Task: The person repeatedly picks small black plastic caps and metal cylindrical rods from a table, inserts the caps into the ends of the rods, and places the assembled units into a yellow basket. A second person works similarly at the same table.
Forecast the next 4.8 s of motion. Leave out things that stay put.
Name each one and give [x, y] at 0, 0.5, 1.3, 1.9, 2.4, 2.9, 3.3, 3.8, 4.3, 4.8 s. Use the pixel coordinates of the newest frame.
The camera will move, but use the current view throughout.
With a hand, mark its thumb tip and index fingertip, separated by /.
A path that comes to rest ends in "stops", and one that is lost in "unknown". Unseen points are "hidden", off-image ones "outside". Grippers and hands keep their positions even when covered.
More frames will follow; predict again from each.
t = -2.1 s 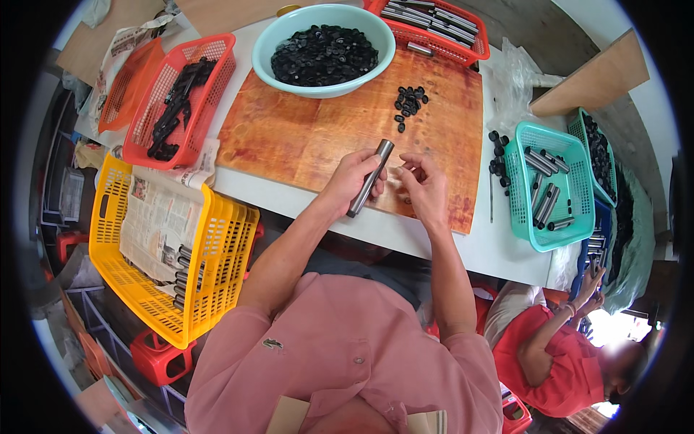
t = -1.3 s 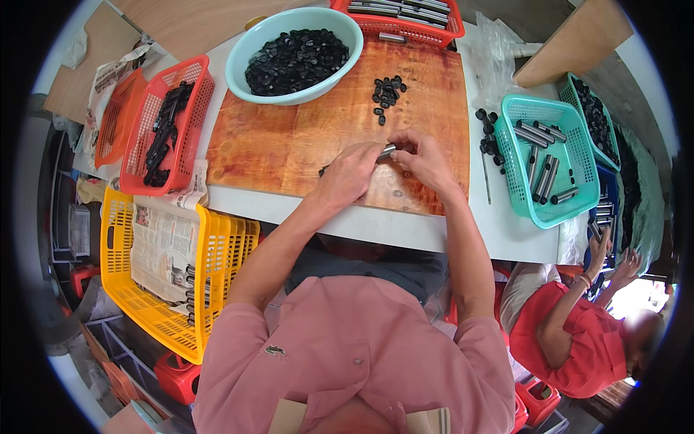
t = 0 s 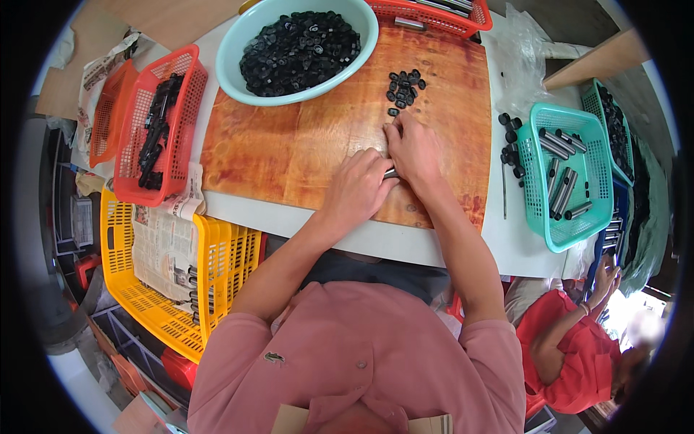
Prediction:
steel tube with black end: [377, 176] [383, 184] [376, 173] [376, 162] [363, 168] [365, 172] [366, 167] [372, 169] stops
small black oval cap: hidden hidden hidden hidden hidden hidden hidden [385, 148] [404, 133] [420, 132]
left hand: [393, 181]/[389, 168] [395, 189]/[389, 178] [393, 177]/[385, 165] [389, 166]/[385, 154] [363, 139]/[379, 148] [368, 140]/[384, 149] [358, 140]/[372, 137] [374, 147]/[377, 132] [369, 143]/[375, 137] [368, 145]/[379, 152]
right hand: [390, 126]/[397, 130] [391, 131]/[398, 137] [389, 122]/[396, 127] [408, 106]/[404, 116] [405, 112]/[404, 125] [404, 113]/[405, 125] [399, 123]/[398, 129] [383, 154]/[385, 150] [406, 139]/[414, 134] outside

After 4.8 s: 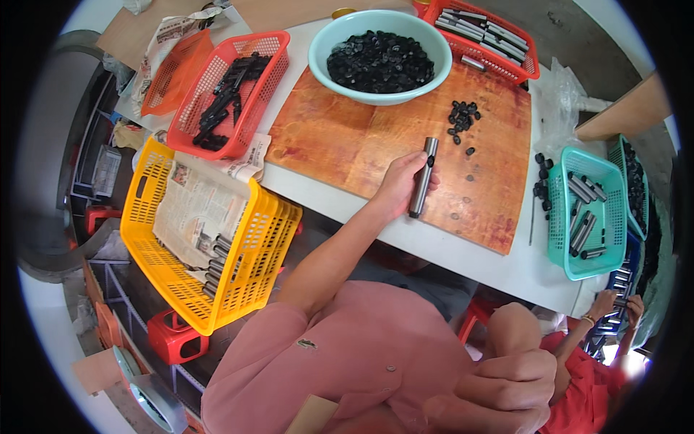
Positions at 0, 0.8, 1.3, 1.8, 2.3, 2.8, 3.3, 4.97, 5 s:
small black oval cap: hidden hidden [470, 121] [476, 143] [474, 145] [474, 145] [474, 146] hidden hidden
left hand: [423, 155]/[431, 163] [415, 152]/[428, 160] [417, 152]/[429, 159] [418, 151]/[430, 158] [431, 153]/[433, 157] [430, 149]/[433, 150] [435, 153]/[434, 150] [433, 163]/[436, 164] [432, 165]/[438, 168]
right hand: outside/[428, 428] [481, 111]/[479, 100] [474, 126]/[474, 119] [478, 137]/[476, 135] [477, 146]/[479, 141] [478, 144]/[480, 142] [478, 144]/[481, 142] [449, 152]/[457, 142] [458, 150]/[462, 140]

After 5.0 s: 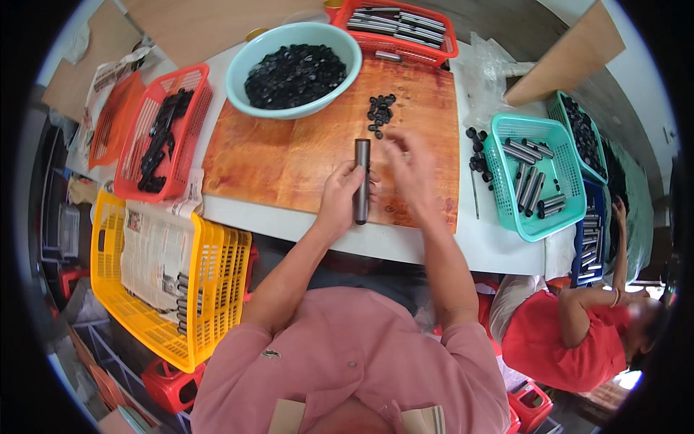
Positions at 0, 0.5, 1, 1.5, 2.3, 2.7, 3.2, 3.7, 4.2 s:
steel tube with black end: [361, 181] [367, 185] [367, 187] [369, 188] [366, 196] [365, 195] [364, 197] [364, 203] [368, 179]
small black oval cap: hidden [407, 145] [407, 155] [377, 172] hidden hidden hidden hidden hidden
left hand: [361, 167]/[368, 169] [360, 167]/[380, 166] [360, 169]/[374, 169] [365, 170]/[380, 166] [366, 168]/[381, 180] [369, 168]/[378, 180] [370, 170]/[374, 178] [371, 178]/[379, 185] [381, 185]/[384, 160]
right hand: [383, 147]/[387, 137] [412, 151]/[408, 140] [411, 160]/[414, 152] [385, 180]/[384, 167] [385, 184]/[388, 173] [384, 179]/[384, 177] [383, 174]/[381, 171] [382, 176]/[380, 176] [394, 163]/[393, 161]

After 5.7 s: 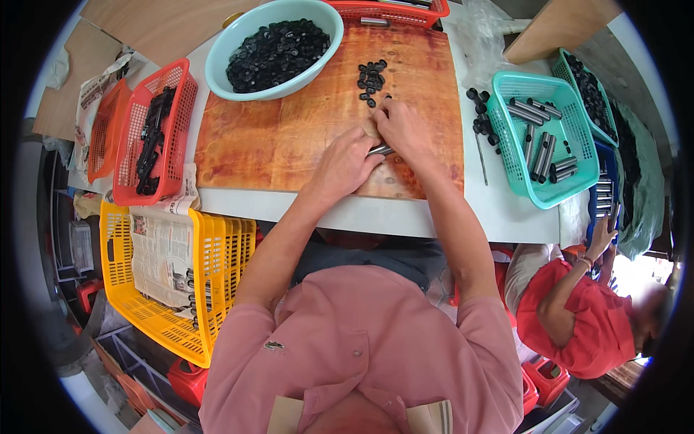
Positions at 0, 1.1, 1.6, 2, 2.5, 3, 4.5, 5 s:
steel tube with black end: [367, 154] [365, 162] [256, 205] [182, 261] [213, 261] [222, 266] hidden hidden
left hand: [381, 158]/[378, 146] [384, 167]/[378, 156] [265, 205]/[241, 168] [175, 252]/[163, 244] [215, 267]/[216, 256] [225, 271]/[225, 263] [210, 275]/[211, 264] [306, 296]/[315, 288]
right hand: [376, 110]/[382, 115] [380, 111]/[388, 119] [405, 91]/[405, 105] [399, 93]/[404, 107] [398, 93]/[405, 106] [397, 93]/[405, 106] [377, 106]/[383, 112] [316, 259]/[314, 253]

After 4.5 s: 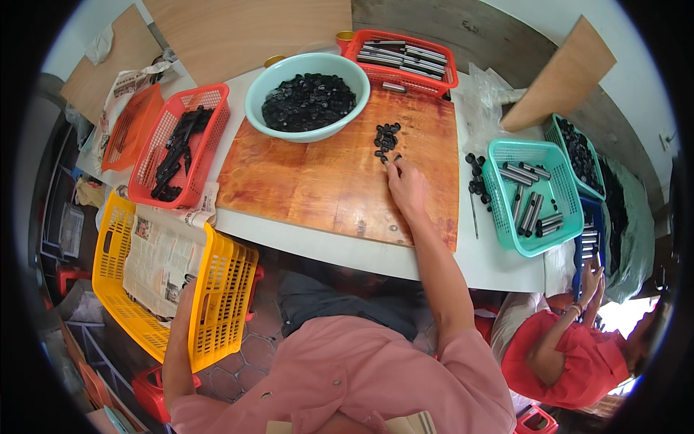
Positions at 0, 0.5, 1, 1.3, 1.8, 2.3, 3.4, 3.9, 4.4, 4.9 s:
left hand: [207, 292]/[208, 282] [308, 319]/[320, 311] [364, 330]/[385, 326] [362, 332]/[380, 328] [343, 296]/[361, 291] [357, 209]/[361, 192] [364, 222]/[365, 205] [367, 230]/[366, 214] stops
right hand: [390, 163]/[394, 169] [321, 289]/[318, 285] [341, 319]/[334, 312] [334, 324]/[327, 312] [337, 306]/[335, 304] [364, 305]/[361, 300] [378, 300]/[378, 298] [512, 235]/[514, 230] [519, 205]/[528, 201] [515, 202]/[525, 199]

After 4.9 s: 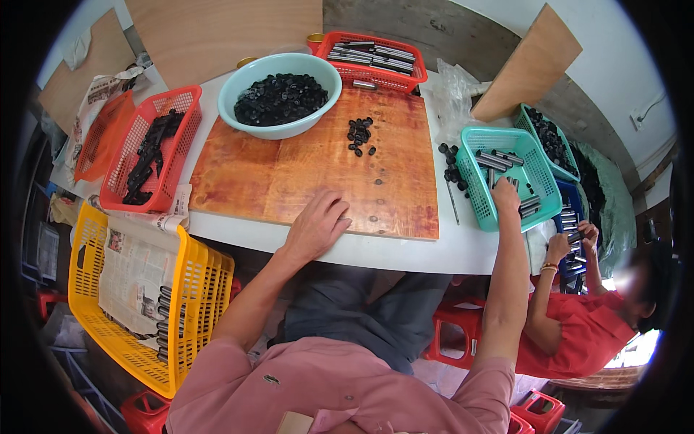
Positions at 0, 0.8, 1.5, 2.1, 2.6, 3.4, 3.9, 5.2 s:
steel tube with black end: [490, 178] [490, 178] [490, 178] [466, 207] [386, 196] [364, 179] stops
left hand: [347, 222]/[344, 207] [345, 222]/[343, 206] [347, 222]/[344, 205] [351, 218]/[347, 203] [342, 199]/[344, 189] [362, 171]/[369, 170] [358, 170]/[368, 168] [356, 167]/[370, 165]
right hand: [489, 188]/[499, 185] [486, 189]/[498, 186] [493, 187]/[501, 185] [466, 211]/[483, 197] [385, 204]/[397, 191] [393, 166]/[394, 165] [377, 160]/[377, 151] [369, 173]/[372, 160]

